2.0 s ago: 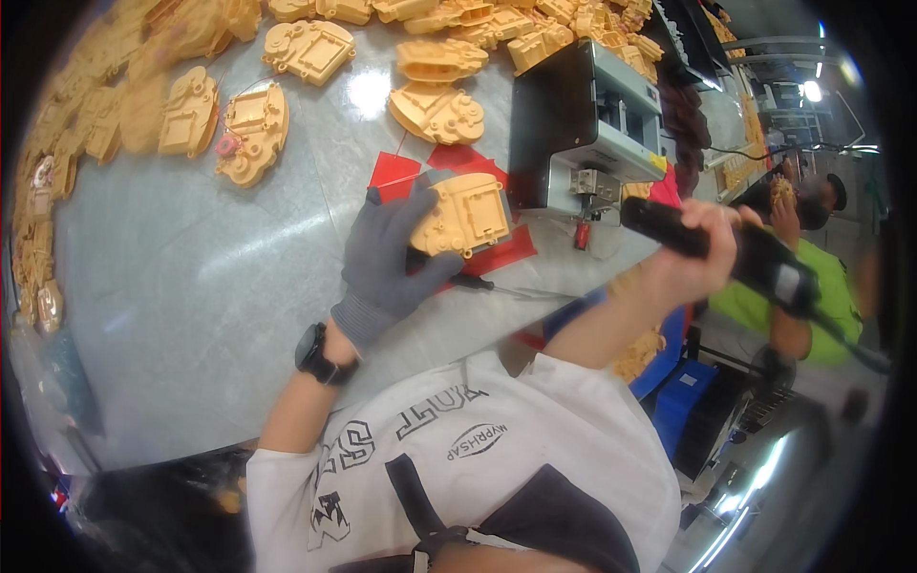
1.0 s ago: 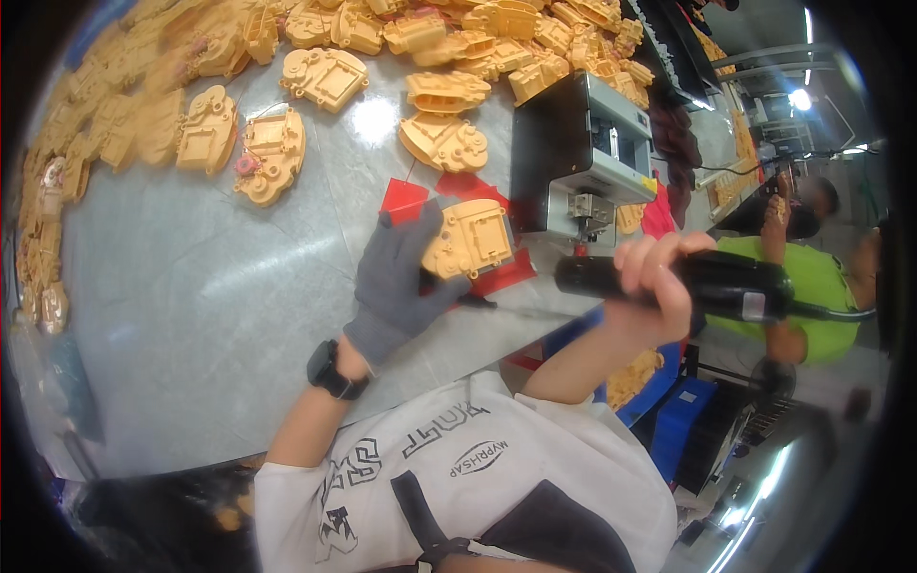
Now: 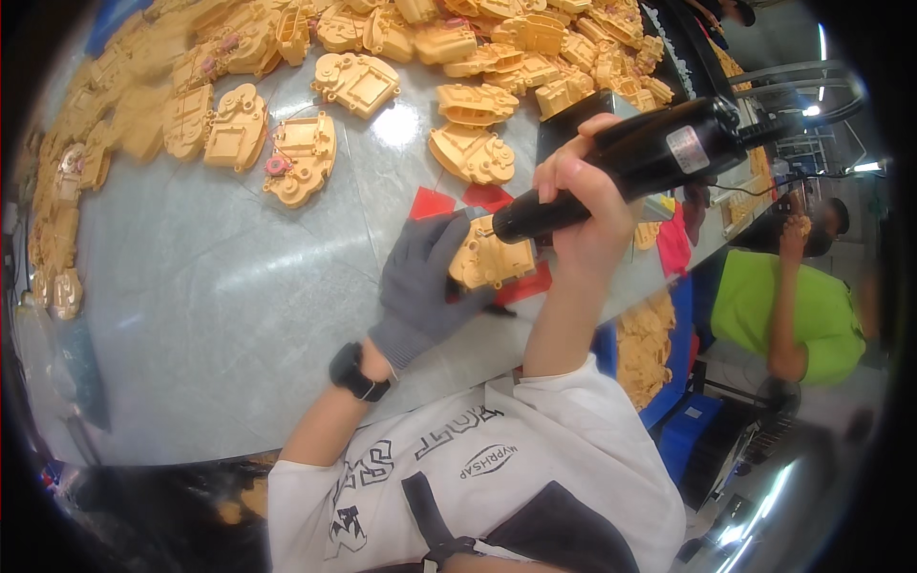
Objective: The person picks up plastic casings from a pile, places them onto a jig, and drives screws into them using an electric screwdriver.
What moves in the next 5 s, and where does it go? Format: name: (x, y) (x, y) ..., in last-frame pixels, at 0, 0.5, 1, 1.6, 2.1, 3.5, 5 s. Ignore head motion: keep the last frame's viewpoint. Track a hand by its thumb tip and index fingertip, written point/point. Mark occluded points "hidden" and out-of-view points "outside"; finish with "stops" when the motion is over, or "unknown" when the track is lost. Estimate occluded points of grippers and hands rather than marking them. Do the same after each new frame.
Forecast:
black electric screwdriver: (622, 171) (626, 176) (626, 175) (619, 174) (612, 169) (706, 270) (727, 267)
yellow plastic casing: (491, 254) (492, 255) (492, 254) (491, 253) (491, 252) (417, 289) hidden
yellow plastic casing with pink knob: (301, 158) (301, 158) (301, 158) (301, 158) (301, 158) (301, 158) (497, 234)
left hand: (484, 287)/(468, 217) (480, 291)/(476, 216) (484, 289)/(470, 211) (484, 288)/(465, 212) (482, 287)/(465, 212) (392, 316)/(377, 280) (478, 248)/(477, 195)

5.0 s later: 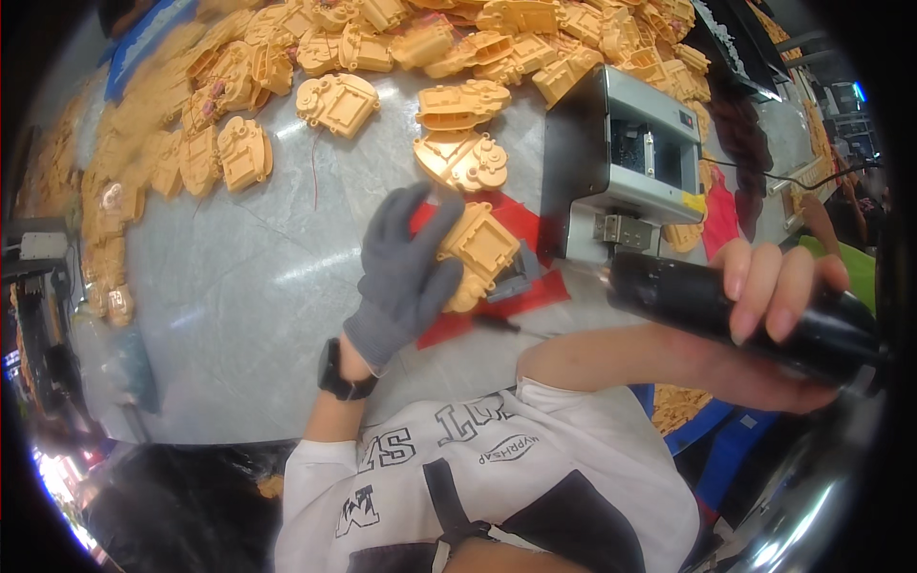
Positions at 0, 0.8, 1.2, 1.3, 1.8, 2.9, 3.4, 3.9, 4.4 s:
black electric screwdriver: (745, 312) (757, 315) (774, 347) (778, 342) (722, 268) (644, 305) stops
yellow plastic casing with pink knob: (470, 255) (485, 274) (481, 278) (477, 283) (468, 277) (447, 285) stops
left hand: (458, 268)/(453, 210) (475, 258)/(500, 223) (462, 269)/(453, 221) (455, 289)/(437, 240) (453, 295)/(438, 249) stops
right hand: (821, 409)/(841, 269) (824, 436)/(838, 256) (813, 451)/(839, 285) (808, 437)/(822, 275) (779, 355)/(724, 217) (717, 403)/(622, 229) (712, 412)/(627, 241) (716, 408)/(633, 241) (713, 406)/(625, 244)

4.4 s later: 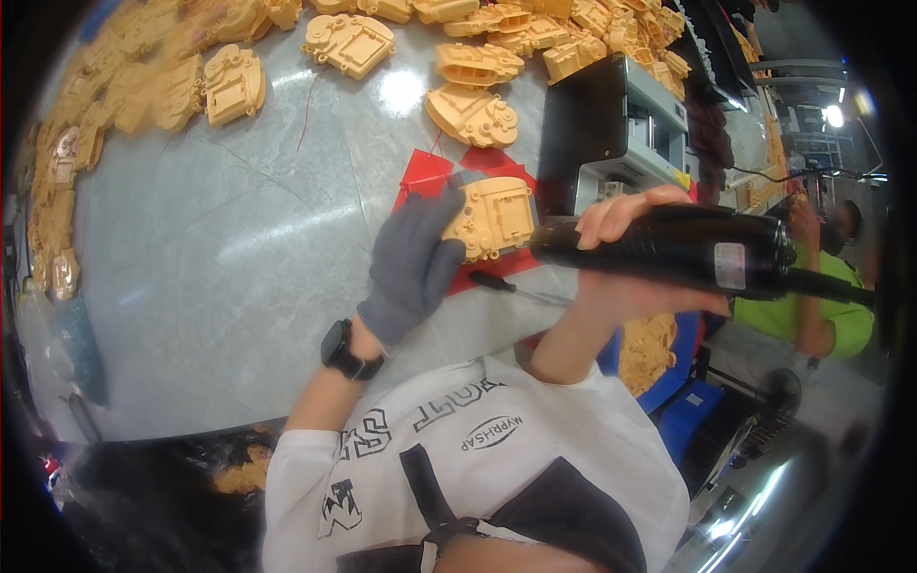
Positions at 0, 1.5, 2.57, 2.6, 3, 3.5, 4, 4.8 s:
black electric screwdriver: (669, 246) (670, 319) (615, 270) (612, 272) (688, 280) (662, 260) (667, 271) (676, 230)
right hand: (724, 334)/(659, 193) (725, 391)/(701, 265) (667, 378)/(560, 229) (666, 377)/(559, 231) (735, 363)/(718, 228) (717, 347)/(660, 198) (730, 344)/(692, 222) (737, 330)/(688, 157)

